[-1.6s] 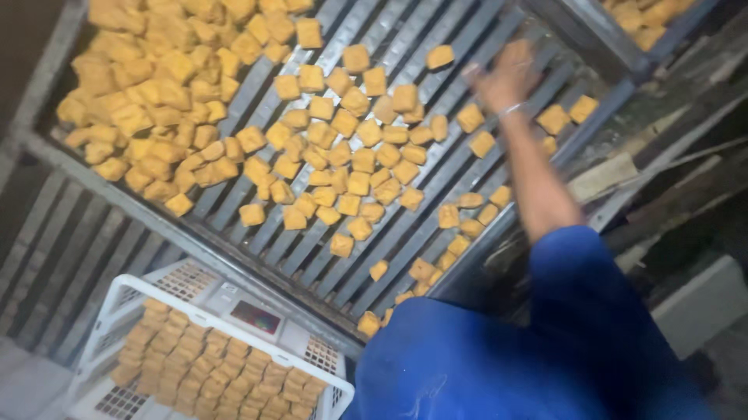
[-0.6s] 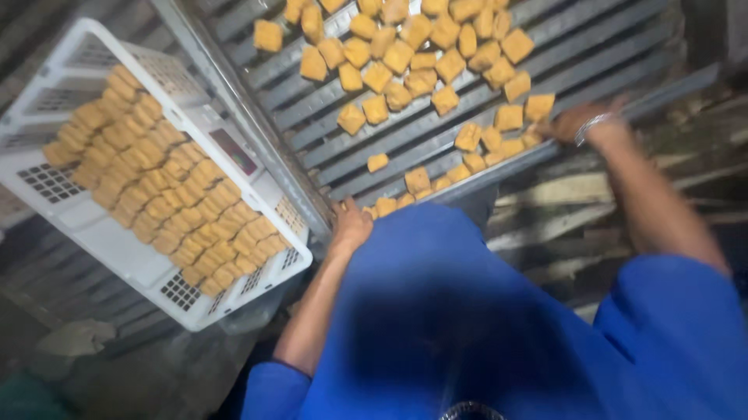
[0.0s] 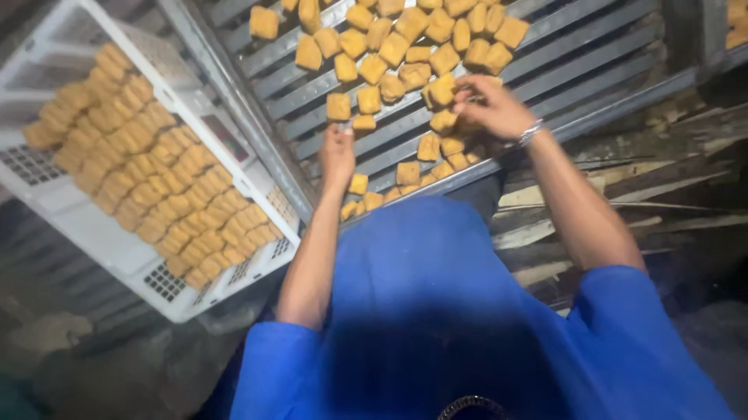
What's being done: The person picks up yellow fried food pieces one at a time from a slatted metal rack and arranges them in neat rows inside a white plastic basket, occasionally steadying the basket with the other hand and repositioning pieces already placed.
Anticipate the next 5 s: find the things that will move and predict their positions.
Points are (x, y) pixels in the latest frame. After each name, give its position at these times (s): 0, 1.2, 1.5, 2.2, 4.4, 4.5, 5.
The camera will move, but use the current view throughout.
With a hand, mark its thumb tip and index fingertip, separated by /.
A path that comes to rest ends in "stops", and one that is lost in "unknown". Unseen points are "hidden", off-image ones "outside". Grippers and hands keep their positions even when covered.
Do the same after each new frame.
white plastic basket: (140, 163) (140, 163) (140, 163) (140, 163) (152, 159) (153, 169) (156, 159)
left hand: (350, 132)/(342, 124) (370, 185)/(354, 196) (393, 187)/(384, 173) (310, 81)/(299, 59) (53, 204)/(43, 198) (45, 223)/(28, 223) (94, 246)/(94, 237)
right hand: (465, 113)/(467, 92) (456, 147)/(479, 144) (399, 194)/(402, 165) (381, 111)/(390, 95) unknown

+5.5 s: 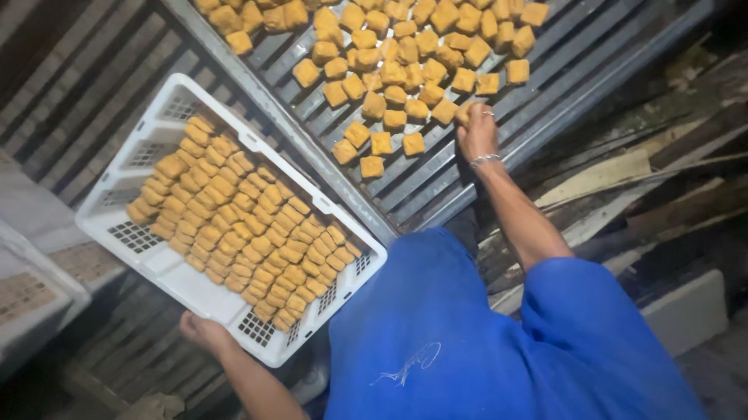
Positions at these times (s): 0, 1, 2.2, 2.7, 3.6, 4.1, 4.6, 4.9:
white plastic basket: (231, 222) (239, 214) (247, 214) (234, 222) stops
yellow fried tofu cube: (464, 113) (394, 135) (355, 92) (334, 266) hidden hidden hidden hidden
yellow fried tofu cube: (413, 144) (391, 137) (359, 91) hidden hidden hidden hidden hidden
yellow fried tofu cube: (372, 167) (372, 167) (372, 167) (372, 167) (372, 167) (346, 149) (365, 103) (369, 97)
left hand: (183, 310)/(184, 303) (194, 308)/(189, 302) (202, 307)/(190, 304) (313, 272)/(313, 259) (335, 276)/(314, 264) (333, 281)/(320, 278) stops
right hand: (457, 123)/(469, 105) (396, 151)/(390, 130) (353, 130)/(351, 77) (356, 271)/(336, 268) (348, 203)/(334, 196) (366, 150)/(354, 140) (371, 113)/(365, 92) (368, 110)/(363, 92)

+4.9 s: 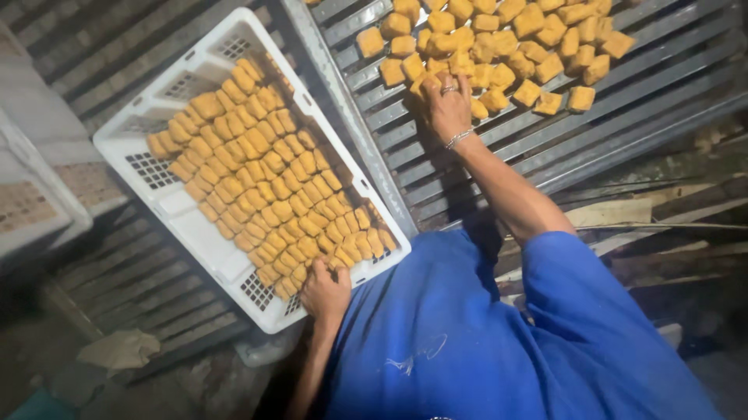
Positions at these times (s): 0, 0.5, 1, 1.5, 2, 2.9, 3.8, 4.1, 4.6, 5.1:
yellow fried tofu cube: (425, 85) (584, 92) (571, 96) (567, 93) (527, 83) (463, 99) (258, 257) (280, 300) hidden hidden
yellow fried tofu cube: hidden (441, 127) (441, 127) (441, 127) (441, 127) (454, 103) (279, 235) hidden hidden hidden
left hand: (337, 265)/(324, 258) (334, 266)/(321, 259) (334, 267)/(321, 259) (334, 267)/(322, 259) (334, 267)/(322, 259) (338, 260)/(327, 254) (366, 267)/(352, 257) (372, 277)/(364, 275) (277, 262)/(289, 266) (292, 269)/(292, 278)
right hand: (418, 98)/(420, 78) (551, 83)/(598, 77) (542, 98)/(588, 80) (540, 104)/(585, 76) (512, 109)/(530, 69) (438, 114)/(474, 90) (315, 241)/(272, 227) (314, 285)/(298, 270) (310, 274)/(297, 256) (327, 234)/(316, 222)

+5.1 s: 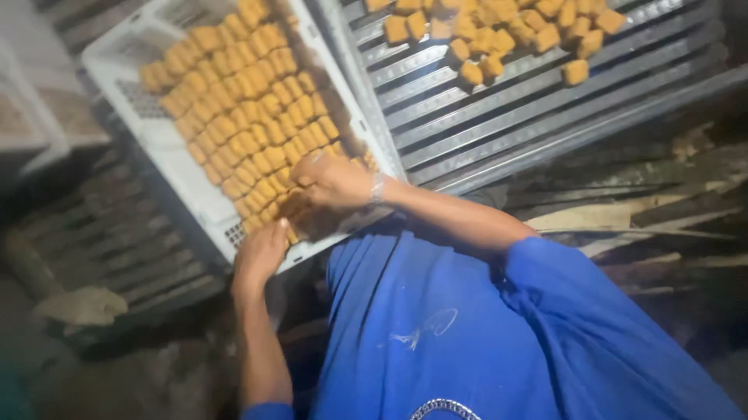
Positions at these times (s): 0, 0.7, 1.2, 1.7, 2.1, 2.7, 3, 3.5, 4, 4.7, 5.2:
white plastic basket: (243, 117) (243, 127) (241, 127) (242, 124) (243, 127) (242, 124) (243, 123) (244, 126) (244, 127) (250, 127) (258, 127)
yellow fried tofu cube: (574, 72) (565, 57) (542, 49) (507, 77) (506, 43) (518, 48) (486, 73) (462, 68) (516, 23) (501, 5) (331, 95)
yellow fried tofu cube: (471, 73) (471, 73) (471, 73) (471, 73) (471, 73) (471, 73) (471, 73) (457, 67) (494, 22) (479, 10) (324, 105)
left hand: (280, 222)/(278, 235) (175, 182)/(146, 172) (179, 185)/(147, 177) (182, 181)/(158, 174) (182, 182)/(157, 175) (184, 180)/(160, 174) (186, 181)/(162, 173) (188, 182)/(165, 176) (191, 183)/(169, 178) (194, 179)/(171, 173) (204, 175)/(188, 165)
right hand: (319, 184)/(309, 173) (556, 65)/(574, 51) (522, 59)/(543, 40) (495, 88)/(512, 72) (492, 64)/(508, 34) (498, 67)/(522, 38) (473, 100)/(488, 63) (433, 92)/(465, 61) (480, 33)/(535, 12) (465, 21)/outside (364, 129)/(336, 91)

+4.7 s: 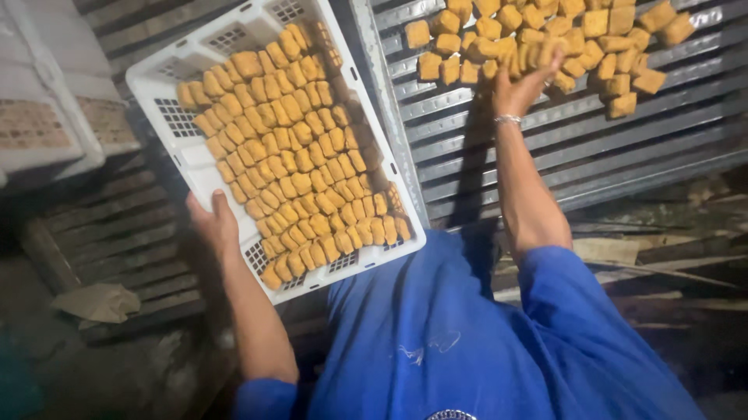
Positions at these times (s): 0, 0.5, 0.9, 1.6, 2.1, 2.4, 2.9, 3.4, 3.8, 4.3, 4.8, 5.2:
yellow fried tofu cube: (540, 55) (364, 131) hidden hidden hidden hidden hidden hidden hidden hidden hidden hidden
yellow fried tofu cube: (519, 61) (364, 127) hidden hidden hidden hidden hidden hidden hidden hidden hidden hidden
yellow fried tofu cube: (622, 105) (622, 105) (622, 105) (622, 105) (622, 105) (622, 105) (622, 105) (616, 134) (602, 121) (587, 87) (578, 44) (531, 61)
yellow fried tofu cube: hidden hidden hidden hidden hidden hidden hidden (582, 125) (581, 123) (572, 91) (565, 51) (519, 69)
left hand: (217, 193)/(195, 185) (229, 194)/(214, 184) (341, 205)/(335, 198) (337, 213)/(326, 199) (332, 223)/(321, 214) (346, 234)/(317, 216) (341, 238)/(314, 219) (340, 239)/(312, 220) (340, 238)/(312, 219) (341, 239)/(315, 220) stops
right hand: (502, 63)/(566, 37) (391, 166)/(368, 130) (367, 207)/(343, 205) (358, 209)/(351, 200) (360, 180)/(348, 163) (501, 41)/(524, 19) (566, 100)/(584, 87) (599, 133)/(617, 132) (586, 128)/(610, 113) (557, 91)/(596, 75) (543, 62)/(576, 31) (512, 92)/(529, 57)

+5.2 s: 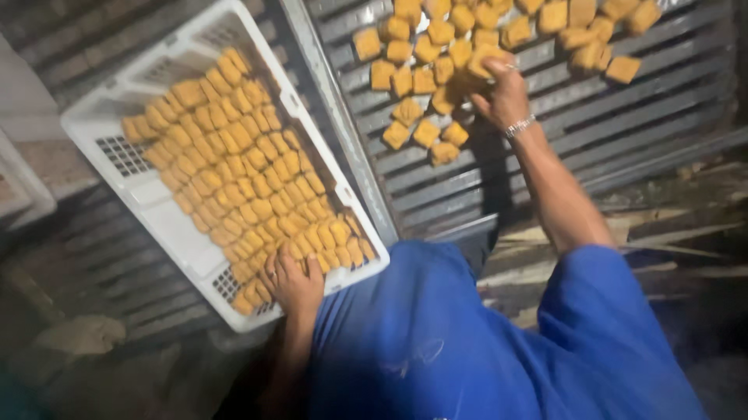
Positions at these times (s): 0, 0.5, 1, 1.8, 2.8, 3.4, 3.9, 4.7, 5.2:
white plastic basket: (226, 169) (226, 169) (226, 169) (226, 169) (226, 169) (231, 182) stops
yellow fried tofu cube: (489, 62) (457, 89) (464, 61) hidden hidden hidden hidden hidden hidden
yellow fried tofu cube: (479, 69) (449, 96) (451, 68) hidden hidden hidden hidden hidden hidden
yellow fried tofu cube: (444, 153) (444, 153) (444, 153) (444, 153) (444, 153) (454, 153) (441, 134) (429, 104) (401, 125)
yellow fried tofu cube: (456, 134) (456, 134) (456, 134) (456, 134) (456, 134) (463, 146) (450, 126) (436, 95) (405, 118)
yellow fried tofu cube: (427, 133) (427, 133) (427, 133) (427, 133) (427, 133) (427, 133) (425, 134) (415, 114) (395, 135)
left hand: (313, 256)/(285, 243) (315, 254)/(288, 241) (312, 253)/(292, 241) (304, 282)/(303, 280) (242, 271)/(226, 262) (196, 236)/(158, 228) stops
right hand: (474, 93)/(486, 58) (447, 107)/(463, 73) (430, 97)/(472, 51) (281, 271)/(263, 255) (381, 129)/(368, 132) (451, 145)/(466, 137) (436, 144)/(448, 127) (420, 122)/(431, 92) (401, 152)/(401, 114)

